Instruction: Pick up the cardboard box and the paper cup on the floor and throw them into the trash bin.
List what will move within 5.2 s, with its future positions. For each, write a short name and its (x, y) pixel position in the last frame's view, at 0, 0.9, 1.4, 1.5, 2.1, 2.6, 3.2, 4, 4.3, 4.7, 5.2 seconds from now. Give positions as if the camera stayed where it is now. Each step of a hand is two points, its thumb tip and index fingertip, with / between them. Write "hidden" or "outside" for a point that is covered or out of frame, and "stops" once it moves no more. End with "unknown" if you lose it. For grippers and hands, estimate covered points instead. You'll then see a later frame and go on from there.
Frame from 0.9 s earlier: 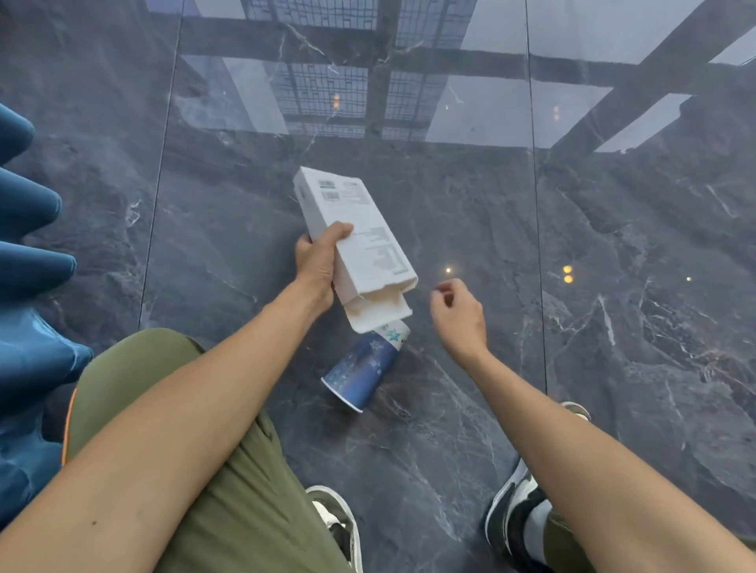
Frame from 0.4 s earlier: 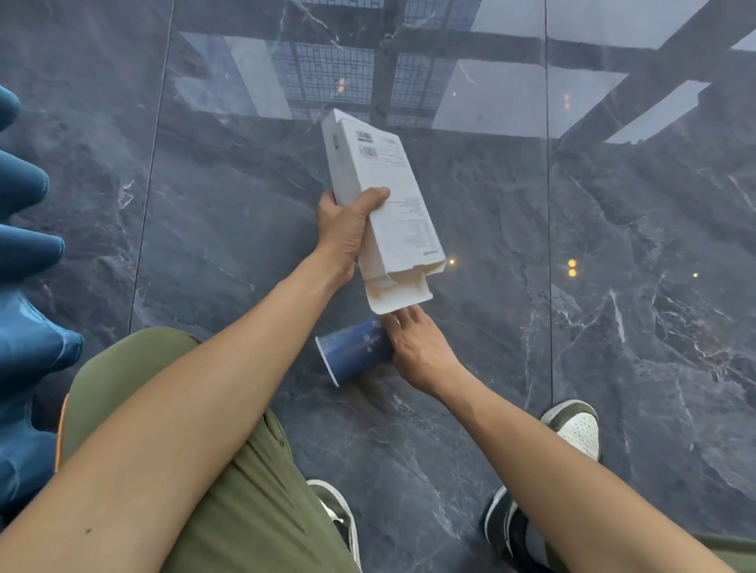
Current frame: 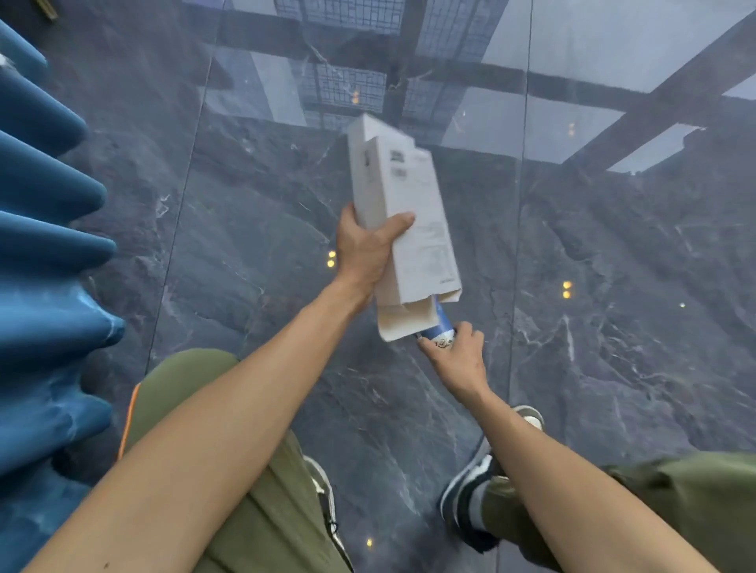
blue paper cup: (438, 325) hidden hidden hidden outside outside stops

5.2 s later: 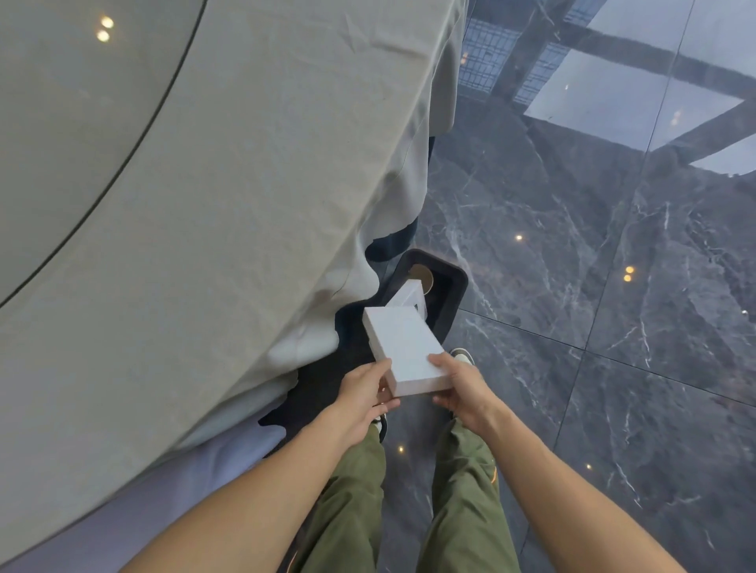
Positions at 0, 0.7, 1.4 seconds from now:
white printed cardboard box with open flap: (409, 299) (401, 302) (414, 315)
plain white cardboard box: (406, 348) (419, 327) (435, 304)
left hand: (389, 363)/(390, 367) (401, 338)/(396, 334) (411, 355)/(419, 330)
right hand: (430, 359)/(425, 365) (417, 332)/(424, 339) (414, 316)/(417, 324)

